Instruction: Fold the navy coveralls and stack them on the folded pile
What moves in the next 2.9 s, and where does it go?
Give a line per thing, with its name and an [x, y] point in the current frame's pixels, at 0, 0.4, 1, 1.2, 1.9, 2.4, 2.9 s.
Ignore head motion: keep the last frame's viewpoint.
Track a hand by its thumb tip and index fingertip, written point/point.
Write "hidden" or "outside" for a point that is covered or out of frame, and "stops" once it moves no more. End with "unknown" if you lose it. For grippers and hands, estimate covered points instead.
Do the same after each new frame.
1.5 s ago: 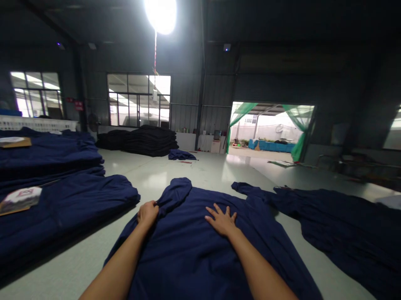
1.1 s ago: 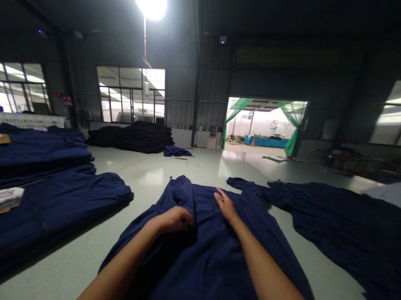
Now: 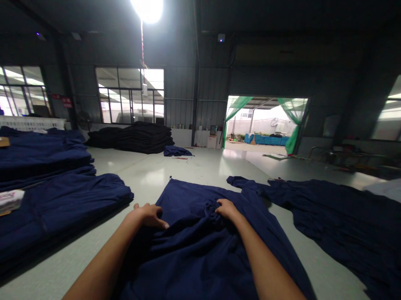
navy coveralls: [200, 242] [197, 245] [198, 238] [194, 229] [192, 243] [192, 241] [195, 240]
left hand: [165, 227]/[164, 214] [150, 218]/[159, 214] [163, 219]/[162, 205] [160, 205]/[160, 192] [160, 240]/[161, 212] [167, 234]/[165, 213] [173, 231]/[171, 212]
right hand: [217, 210]/[214, 201] [228, 199]/[220, 194] [229, 244]/[224, 216] [220, 209]/[218, 199] [229, 215]/[222, 210] [232, 215]/[237, 217] [245, 215]/[240, 209]

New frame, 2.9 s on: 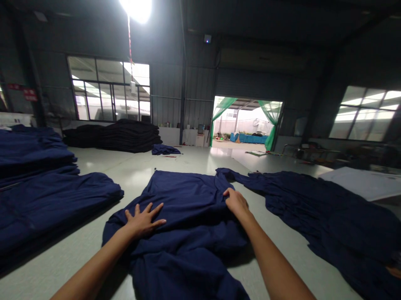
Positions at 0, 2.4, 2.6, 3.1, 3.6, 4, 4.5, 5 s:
navy coveralls: [185, 227] [194, 226] [194, 226] [190, 224] stops
left hand: [165, 220]/[162, 204] [183, 178]/[183, 173] [173, 187]/[170, 183] [166, 194]/[165, 186] [146, 192]/[144, 189] [147, 192]/[151, 181] [206, 221]/[211, 212] [201, 207]/[201, 211]
right hand: [228, 201]/[224, 197] [236, 206]/[227, 198] [234, 206]/[225, 204] [234, 202]/[232, 203] [235, 200]/[234, 200] [234, 205]/[231, 201] [230, 205]/[231, 208] [236, 217]/[233, 217]

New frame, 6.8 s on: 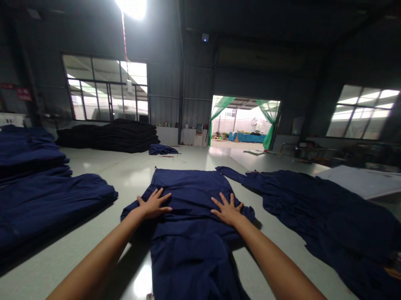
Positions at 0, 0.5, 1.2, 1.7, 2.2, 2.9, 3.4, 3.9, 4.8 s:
navy coveralls: [188, 223] [191, 221] [197, 214] [195, 212] [194, 198] [195, 198] [195, 197] stops
paper hang tags: hidden hidden hidden hidden [208, 212] [208, 212] [208, 212] [208, 212] [202, 221]
right hand: [210, 210]/[211, 198] [209, 217]/[209, 206] [228, 235]/[210, 221] [229, 229]/[215, 215] [229, 209]/[225, 202] [230, 208]/[229, 205] [240, 212]/[232, 202] [217, 208]/[218, 208] [206, 211]/[208, 205]

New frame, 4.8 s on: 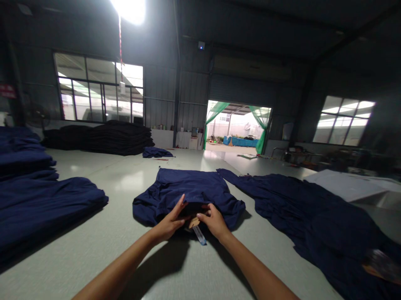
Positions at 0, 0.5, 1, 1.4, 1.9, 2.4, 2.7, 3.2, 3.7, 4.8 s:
paper hang tags: [195, 225] [196, 226] [191, 222] [192, 228] [200, 257] stops
left hand: [185, 221]/[184, 195] [179, 210]/[175, 185] [178, 205]/[175, 183] [181, 208]/[178, 180] [165, 217]/[180, 194] [177, 220]/[181, 217] [177, 209]/[178, 214] [172, 212]/[176, 207] [161, 209]/[166, 199] [182, 231]/[179, 213]
right hand: [199, 216]/[201, 210] [208, 230]/[203, 227] [201, 223]/[194, 219] [197, 230]/[190, 222] [198, 224]/[195, 204] [201, 223]/[194, 216] [192, 216]/[193, 212] [203, 215]/[201, 212] [238, 210]/[230, 206] [202, 218]/[203, 206]

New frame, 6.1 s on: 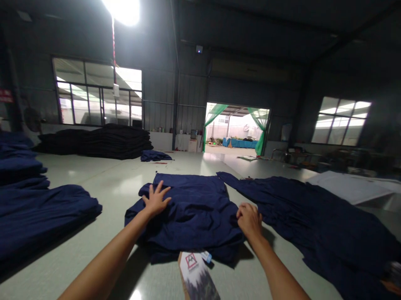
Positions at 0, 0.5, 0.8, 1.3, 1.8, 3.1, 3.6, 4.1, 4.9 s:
navy coveralls: [190, 215] [190, 215] [190, 215] [190, 214] [192, 210] [162, 260] [169, 262] [175, 254] [175, 250]
paper hang tags: [197, 276] [197, 276] [197, 276] [197, 276] [197, 276] [197, 276] [197, 276] [197, 276] [168, 216]
left hand: [169, 198]/[169, 188] [185, 215]/[188, 201] [176, 220]/[180, 212] [137, 240]/[164, 221] [153, 217]/[160, 216] unknown
right hand: [242, 214]/[235, 213] [218, 213]/[215, 202] [214, 233]/[213, 218] [234, 245]/[213, 223] [232, 219]/[221, 217] [206, 219]/[207, 220] [212, 225]/[197, 209] [207, 211]/[201, 210] [186, 217]/[187, 208]

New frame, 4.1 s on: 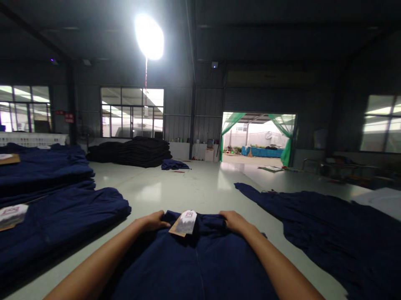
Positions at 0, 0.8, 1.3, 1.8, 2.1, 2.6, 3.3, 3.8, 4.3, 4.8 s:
navy coveralls: [193, 260] [193, 256] [193, 254] [193, 254] [193, 254] [193, 254] [193, 254] [193, 254] [194, 277] [211, 267]
paper hang tags: [184, 223] [188, 222] [199, 229] [197, 235] [197, 233] [197, 233] [193, 233] [192, 228] stops
left hand: [169, 226]/[167, 219] [176, 222]/[181, 224] [194, 236]/[196, 239] [189, 242]/[192, 245] [194, 233]/[198, 226] [194, 240]/[198, 229] [181, 224]/[186, 223] [173, 219]/[177, 207] [140, 226]/[138, 226] [164, 219]/[165, 211]
right hand: [224, 221]/[218, 220] [203, 225]/[204, 217] [200, 210]/[202, 216] [194, 223]/[194, 216] [196, 223]/[194, 217] [199, 214]/[195, 211] [197, 227]/[190, 225] [205, 228]/[203, 216] [249, 225]/[249, 226] [282, 243]/[274, 238]

